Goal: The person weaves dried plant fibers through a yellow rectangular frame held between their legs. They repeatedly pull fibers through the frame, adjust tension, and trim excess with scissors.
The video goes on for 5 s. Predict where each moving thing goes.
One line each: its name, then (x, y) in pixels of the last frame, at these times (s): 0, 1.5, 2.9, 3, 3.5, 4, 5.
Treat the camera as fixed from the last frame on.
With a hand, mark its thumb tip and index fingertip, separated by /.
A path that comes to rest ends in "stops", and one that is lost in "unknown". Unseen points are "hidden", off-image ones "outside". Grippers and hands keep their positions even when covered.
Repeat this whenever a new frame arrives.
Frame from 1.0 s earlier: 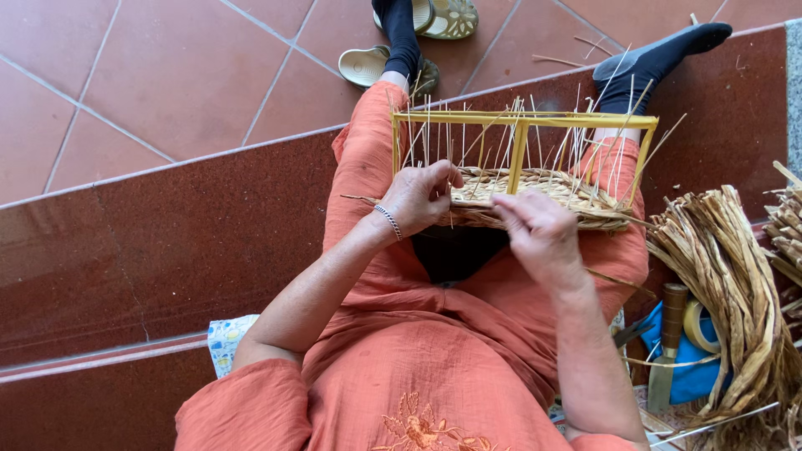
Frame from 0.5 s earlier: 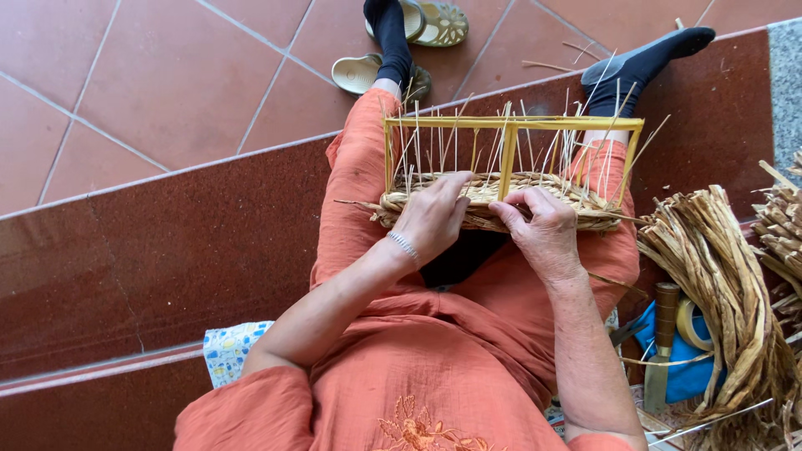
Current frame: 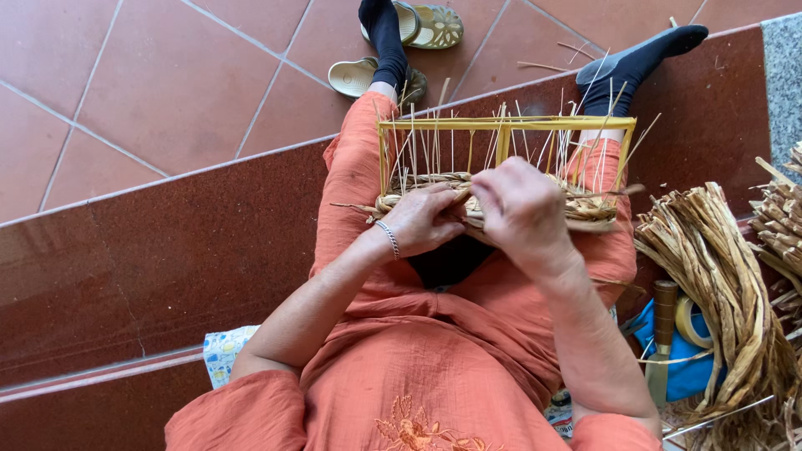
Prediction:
yellow frame with partly woven basket: (504, 178) (493, 178) (489, 176) (500, 177) (519, 194) (506, 173) (493, 174)
thin pale stick: hidden (685, 412) (674, 440) (675, 443) (591, 300) (411, 204) (400, 142)
left hand: (454, 228)/(453, 213) (437, 208)/(439, 191) (427, 203)/(428, 190) (437, 207)/(439, 193) (492, 288)/(499, 280) (411, 202)/(413, 192) (434, 193)/(433, 186)
right hand: (478, 186)/(480, 184) (630, 373)/(632, 381) outside outside (565, 305)/(571, 307) (464, 239)/(481, 224) (441, 243)/(454, 240)

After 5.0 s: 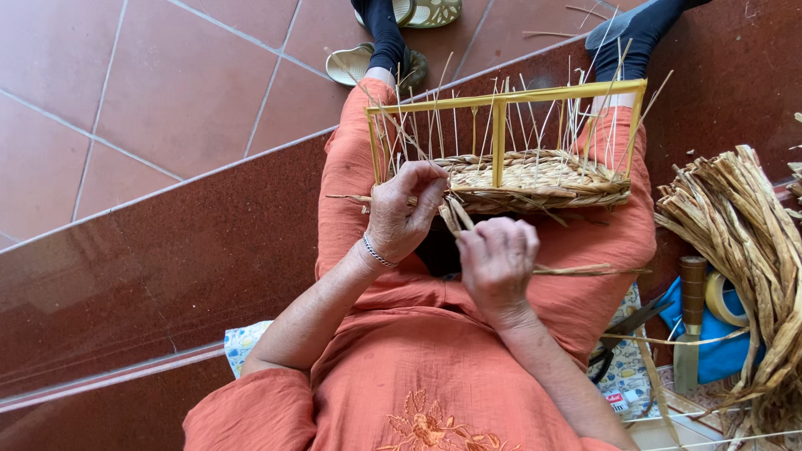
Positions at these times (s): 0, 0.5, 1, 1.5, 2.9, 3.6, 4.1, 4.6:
thin pale stick: (401, 132) (444, 92) (427, 83) hidden hidden hidden (413, 65) (417, 298)
long dried fiber strand: hidden hidden hidden hidden (762, 289) (647, 258) (612, 250) (621, 216)
left hand: (442, 182)/(440, 175) (453, 163)/(450, 156) (456, 184)/(456, 176) (453, 187)/(451, 178) (447, 188)/(446, 178) (448, 194)/(445, 190) (449, 185)/(448, 170) (445, 216)/(447, 208)
right hand: (456, 233)/(468, 229) (490, 225)/(494, 199) (479, 259)/(482, 229) (708, 218)/(710, 218) (697, 239)/(724, 236) (488, 201)/(500, 200) (483, 185)/(489, 188) (466, 194)/(477, 191)

